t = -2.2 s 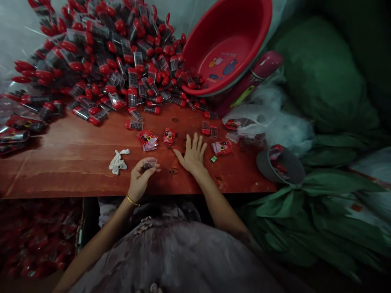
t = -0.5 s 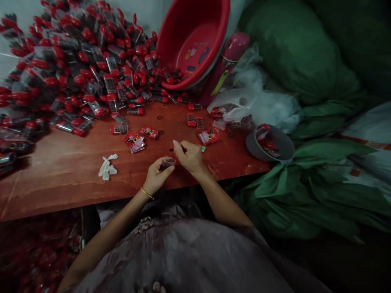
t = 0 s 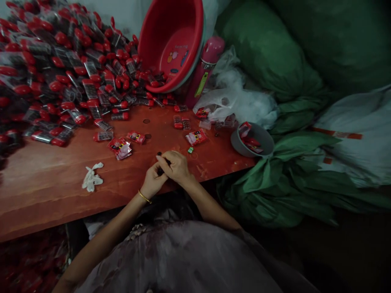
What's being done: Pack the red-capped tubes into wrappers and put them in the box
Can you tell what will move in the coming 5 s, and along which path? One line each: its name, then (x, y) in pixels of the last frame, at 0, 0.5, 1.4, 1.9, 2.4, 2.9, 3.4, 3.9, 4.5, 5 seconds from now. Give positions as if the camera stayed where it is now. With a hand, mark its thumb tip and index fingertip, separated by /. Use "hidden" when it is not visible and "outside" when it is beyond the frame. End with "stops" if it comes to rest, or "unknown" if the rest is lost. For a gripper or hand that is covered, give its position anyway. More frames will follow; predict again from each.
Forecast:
clear tube of dark hair bands: (160, 169) (160, 163) (144, 165) (137, 168) (135, 171) (138, 171) (137, 171) (132, 170) (129, 170) (114, 160)
red printed wrapper: (136, 138) (136, 138) (136, 138) (136, 138) (136, 138) (136, 138) (136, 138) (136, 138) (134, 140) (130, 151)
left hand: (172, 172)/(170, 167) (167, 166)/(165, 161) (149, 169)/(148, 160) (145, 172)/(144, 164) (145, 172)/(143, 166) (146, 174)/(145, 168) (142, 175)/(143, 166) (139, 171)/(137, 165) (138, 169)/(136, 167) (124, 155)/(120, 154)
right hand: (158, 156)/(161, 163) (177, 149)/(173, 153) (205, 134)/(205, 136) (149, 154)/(151, 157) (134, 169)/(133, 169) (141, 161)/(140, 162) (139, 166)/(140, 167) (136, 158)/(135, 160) (138, 143)/(142, 134) (132, 153)/(130, 152)

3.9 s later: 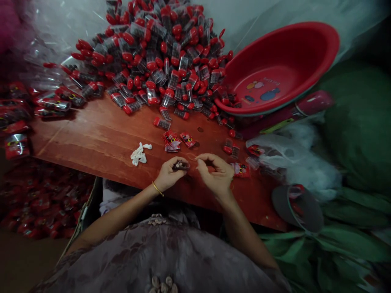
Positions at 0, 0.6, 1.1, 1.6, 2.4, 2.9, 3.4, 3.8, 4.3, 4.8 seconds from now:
clear tube of dark hair bands: (181, 166) (176, 165) (174, 150) (169, 144) (176, 153) (174, 153) (170, 151) (172, 153) (173, 154) (174, 157)
red printed wrapper: (188, 140) (187, 138) (190, 150) (185, 147) (190, 152) (189, 153) (186, 153) (187, 156) stops
left hand: (188, 171)/(188, 165) (186, 169)/(183, 165) (186, 151)/(181, 147) (180, 145)/(175, 142) (183, 153)/(180, 150) (184, 154)/(180, 151) (182, 153)/(177, 150) (185, 155)/(179, 152) (184, 155)/(179, 153) (186, 157)/(181, 155)
right hand: (198, 160)/(194, 161) (190, 143)/(196, 137) (189, 152)/(187, 150) (188, 152)/(187, 149) (186, 151)/(187, 151) (186, 155)/(188, 152) (184, 155)/(184, 154) (189, 150)/(189, 151) (190, 148)/(189, 148) (195, 138)/(191, 150)

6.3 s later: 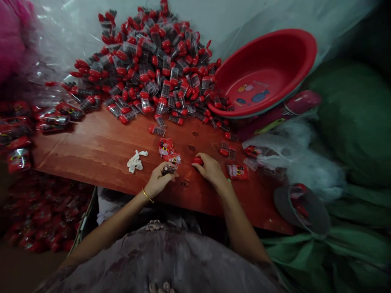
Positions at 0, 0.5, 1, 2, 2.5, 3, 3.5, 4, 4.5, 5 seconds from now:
clear tube of dark hair bands: (169, 170) (171, 174) (170, 174) (188, 166) (190, 168) (190, 168) (188, 167) (181, 181) (174, 185) (170, 178)
red tube cap: (197, 161) (176, 168) (173, 170) (186, 164) (191, 162) (191, 162) (188, 174) (183, 191) (179, 194) (173, 185)
red printed wrapper: (173, 160) (173, 160) (173, 160) (172, 155) (170, 168) (163, 165) (166, 163) (170, 162) (168, 165) (163, 160)
left hand: (174, 175)/(174, 168) (178, 178)/(178, 172) (176, 177)/(176, 175) (174, 156)/(171, 157) (174, 168)/(170, 169) (165, 160)/(156, 167) (168, 161)/(160, 168) (171, 160)/(165, 165) (169, 161)/(165, 163) (175, 166)/(171, 167)
right hand: (193, 163)/(194, 157) (175, 171)/(172, 161) (174, 175)/(170, 161) (185, 165)/(184, 159) (169, 168)/(168, 178) (199, 163)/(198, 161) (191, 170)/(186, 165) (182, 181)/(176, 185) (176, 180)/(171, 186) (174, 175)/(170, 178)

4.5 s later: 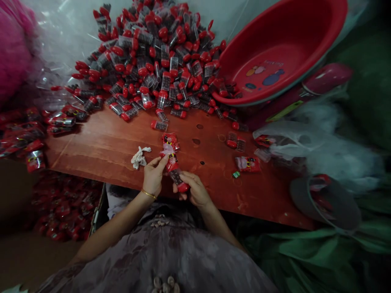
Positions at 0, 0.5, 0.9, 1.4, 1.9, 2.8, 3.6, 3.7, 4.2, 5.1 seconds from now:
clear tube of dark hair bands: (178, 180) (173, 173) (172, 168) (167, 170) (170, 170) (155, 180) (143, 177) (141, 176) (141, 174) (147, 173)
red tube cap: (183, 188) (177, 179) (176, 170) (169, 174) (173, 176) (161, 184) (145, 181) (143, 181) (144, 176) hidden
red printed wrapper: (170, 160) (165, 155) (164, 153) (163, 163) (168, 161) (150, 176) (139, 172) (137, 171) (137, 170) (145, 170)
left hand: (170, 156)/(168, 158) (176, 161)/(174, 162) (176, 159)/(174, 160) (168, 165)/(171, 169) (175, 168)/(176, 173) (163, 184)/(164, 183) (141, 174)/(150, 174) (139, 174)/(149, 174) (145, 177)/(151, 177) (154, 179)/(154, 186)
right hand: (179, 174)/(174, 181) (177, 170)/(174, 173) (176, 170)/(175, 166) (170, 177)/(169, 162) (173, 179)/(173, 170) (162, 186)/(166, 179) (146, 189)/(147, 172) (144, 186)/(144, 171) (148, 178)/(146, 172) (153, 182)/(152, 181)

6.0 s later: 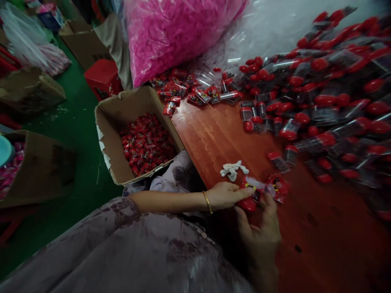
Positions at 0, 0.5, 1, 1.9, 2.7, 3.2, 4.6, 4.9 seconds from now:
clear tube of dark hair bands: (249, 198) (248, 196) (227, 177) (148, 149) hidden hidden hidden hidden
red printed wrapper: (252, 193) (248, 192) (227, 172) (149, 147) hidden hidden hidden hidden
red-capped tube: (279, 161) (279, 161) (279, 161) (283, 161) (332, 214) (332, 214) (332, 214) (323, 221)
red printed wrapper: hidden hidden hidden hidden hidden hidden (290, 191) (292, 199)
stack of red printed wrappers: (278, 187) (278, 187) (278, 187) hidden (277, 181) (261, 172) (279, 178) (279, 178)
left hand: (254, 189)/(249, 205) (255, 199)/(245, 210) (231, 173)/(235, 183) (152, 155)/(148, 156) (243, 174)/(249, 165) (244, 167)/(247, 155) (303, 186)/(276, 183) (304, 189)/(275, 187)
right hand: (235, 204)/(264, 191) (237, 204)/(257, 194) (222, 189)/(250, 177) (279, 163)/(280, 159) (281, 186)/(284, 176) (262, 179)/(257, 169) (321, 212)/(336, 206) (345, 235)/(322, 222)

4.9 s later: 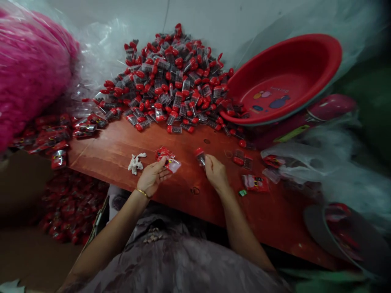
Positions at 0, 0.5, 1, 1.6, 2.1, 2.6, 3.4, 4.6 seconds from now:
red-capped tube: (201, 158) (191, 188) (182, 180) (173, 175) (147, 173) hidden hidden hidden
red printed wrapper: (172, 164) (178, 177) (172, 171) (164, 166) (144, 169) hidden hidden hidden
red-capped tube: (243, 160) (243, 160) (243, 160) (243, 160) (243, 160) (204, 152) (200, 157) (188, 167)
red printed wrapper: hidden hidden hidden hidden hidden hidden (167, 153) (160, 166)
left hand: (168, 157)/(166, 163) (173, 167)/(173, 168) (181, 175)/(176, 172) (176, 169)/(172, 170) (151, 173)/(152, 173) unknown
right hand: (206, 159)/(201, 158) (196, 181)/(189, 190) (190, 180)/(183, 181) (182, 176)/(177, 174) (186, 163)/(187, 165) (199, 154)/(206, 147) (172, 158)/(173, 151) (189, 167)/(184, 164)

